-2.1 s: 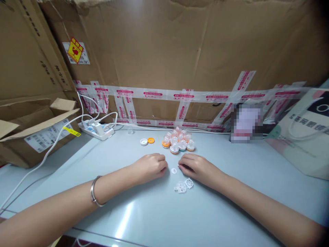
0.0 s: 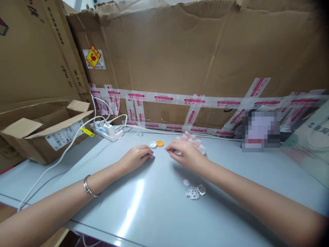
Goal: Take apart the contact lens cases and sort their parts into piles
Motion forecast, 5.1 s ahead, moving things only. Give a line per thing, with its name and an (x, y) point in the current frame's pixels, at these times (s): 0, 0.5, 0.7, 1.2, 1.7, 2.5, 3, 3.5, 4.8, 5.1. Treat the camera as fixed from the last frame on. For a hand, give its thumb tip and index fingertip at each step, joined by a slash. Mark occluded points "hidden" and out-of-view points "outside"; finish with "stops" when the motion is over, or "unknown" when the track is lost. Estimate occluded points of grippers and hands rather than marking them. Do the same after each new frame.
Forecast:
bunch of contact lens cases: (192, 141) (192, 141) (192, 141) (195, 143) (194, 142) (267, 168) (264, 171) stops
bunch of white plastic frames: (195, 192) (195, 192) (195, 192) (195, 192) (195, 192) (195, 192) (195, 192) (195, 192) (194, 191) (198, 180)
left hand: (150, 154)/(155, 155) (164, 144)/(162, 133) (181, 154)/(178, 131) (192, 157)/(191, 130) (189, 156)/(191, 128) (270, 187)/(271, 155) (248, 164)/(237, 130) (187, 186)/(195, 178) (194, 192)/(197, 181) (198, 196)/(201, 195)
right hand: (170, 151)/(165, 154) (223, 156)/(221, 146) (201, 159)/(203, 133) (193, 153)/(190, 132) (193, 154)/(193, 126) (264, 179)/(261, 148) (302, 185)/(308, 153) (205, 199)/(197, 182) (203, 175)/(199, 177) (199, 181)/(197, 180)

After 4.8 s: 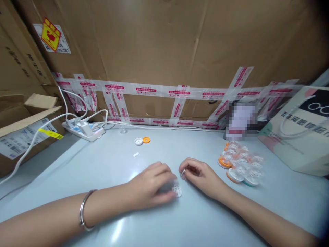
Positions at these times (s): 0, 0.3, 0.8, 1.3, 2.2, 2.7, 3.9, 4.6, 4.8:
bunch of white plastic frames: (177, 189) (181, 177) (177, 162) (176, 149) (174, 135) (177, 138) stops
small white disc: (171, 180) (171, 180) (171, 180) (171, 180) (171, 180) (171, 180) (166, 166) (167, 169) (167, 169)
pair of tiny white pieces: (136, 154) (136, 154) (136, 154) (136, 154) (136, 154) (136, 154) (145, 170) (145, 165) (144, 165)
left hand: (175, 193)/(179, 180) (179, 196)/(183, 194) (180, 166)/(182, 165) (146, 132)/(148, 133) (146, 139)/(149, 137) (137, 143)/(138, 144) (139, 172)/(144, 174) (143, 165)/(145, 166) (147, 166)/(149, 164)
right hand: (186, 173)/(182, 175) (181, 180)/(179, 179) (179, 153)/(176, 157) (174, 135)/(181, 142) (172, 136)/(171, 135) (177, 129)/(175, 129) (167, 166)/(166, 168) (257, 161)/(258, 161) (245, 175)/(247, 167)

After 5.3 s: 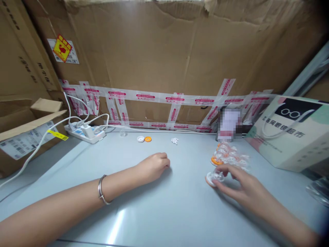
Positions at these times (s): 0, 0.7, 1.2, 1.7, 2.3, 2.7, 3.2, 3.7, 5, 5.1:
small white disc: (138, 161) (104, 154) (91, 156) (125, 146) (117, 155) stops
orange lens case base: (214, 180) (181, 174) (182, 173) (181, 173) (181, 172) (181, 173) (182, 173) (181, 174) (176, 178) (176, 178)
clear plastic lid: (216, 176) (182, 170) (182, 169) (182, 169) (182, 168) (182, 169) (183, 169) (182, 170) (178, 174) (178, 174)
left hand: (165, 164)/(169, 168) (108, 153)/(108, 153) (94, 154)/(93, 154) (126, 146)/(127, 145) (111, 145)/(108, 146) (109, 145)/(109, 145) (119, 142)/(120, 141) (122, 151)/(123, 149) (180, 186)/(178, 185) (181, 187)/(178, 184)
right hand: (216, 181)/(216, 173) (180, 181)/(179, 170) (182, 178)/(180, 173) (181, 178)/(180, 164) (181, 178)/(180, 165) (181, 179)/(180, 165) (181, 179)/(180, 165) (181, 179)/(181, 173) (174, 180)/(174, 176) (176, 181)/(173, 176)

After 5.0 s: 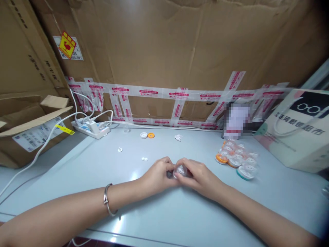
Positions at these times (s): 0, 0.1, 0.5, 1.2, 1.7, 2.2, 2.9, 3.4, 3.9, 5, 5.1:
clear plastic lid: (180, 169) (181, 170) (184, 159) (177, 148) (133, 123) (137, 129) stops
white perforated plastic insert: hidden hidden (178, 172) (179, 173) (179, 173) (180, 172) (179, 168) (179, 159) (180, 163) (182, 169) (182, 168)
left hand: (182, 182)/(180, 180) (183, 182)/(180, 180) (183, 184)/(182, 176) (180, 158)/(180, 140) (137, 127)/(140, 122) (138, 130)/(139, 125) (182, 179)/(179, 171) (181, 181)/(177, 171) (178, 170)/(178, 161) (175, 174)/(182, 167) (175, 175)/(184, 168)
right hand: (176, 175)/(176, 172) (178, 177)/(175, 172) (191, 159)/(186, 153) (182, 154)/(180, 143) (188, 156)/(185, 152) (184, 184)/(181, 165) (178, 172)/(176, 170) (180, 161)/(177, 159) (179, 167)/(182, 164) stops

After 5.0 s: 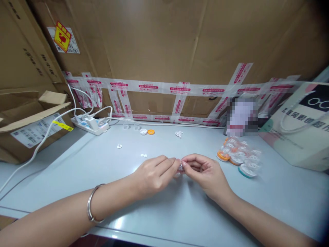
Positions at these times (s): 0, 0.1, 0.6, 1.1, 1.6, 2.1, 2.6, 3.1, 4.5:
white perforated plastic insert: (181, 167) (181, 166) (177, 159) (184, 136) stops
white plastic frame insert: hidden hidden (181, 168) (168, 154) (173, 159) (176, 160) (178, 163) (187, 146) (188, 141)
left hand: (174, 172)/(182, 165) (174, 173)/(183, 166) (175, 172)/(182, 167) (168, 157)/(171, 154) (167, 160)/(170, 163) (173, 162)/(176, 155) (172, 162)/(175, 162) (167, 154)/(170, 152) (174, 182)/(174, 164)
right hand: (180, 164)/(181, 164) (180, 163)/(181, 164) (180, 156)/(179, 158) (185, 136)/(187, 138) (179, 156)/(174, 161) (179, 160)/(175, 158) (180, 157)/(178, 159) (186, 147)/(185, 145) (197, 144)/(193, 145)

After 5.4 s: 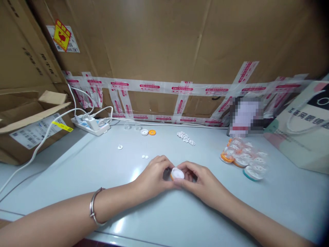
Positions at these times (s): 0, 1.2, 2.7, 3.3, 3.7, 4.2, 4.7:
orange lens case base: (177, 176) (174, 178) (176, 178) (176, 179) (176, 178) (178, 186) hidden
round white inner tray: (178, 174) (158, 133) stops
left hand: (182, 186)/(177, 174) (176, 185)/(178, 174) (177, 185)/(177, 175) (177, 184)/(178, 175) (178, 184)/(178, 174) (178, 181)/(180, 183) (174, 180)/(172, 183)
right hand: (175, 180)/(176, 176) (158, 136)/(160, 129) (181, 177)/(178, 182) (181, 178)/(180, 182) (182, 178)/(179, 182) (182, 183)/(181, 184) (186, 183)/(182, 185)

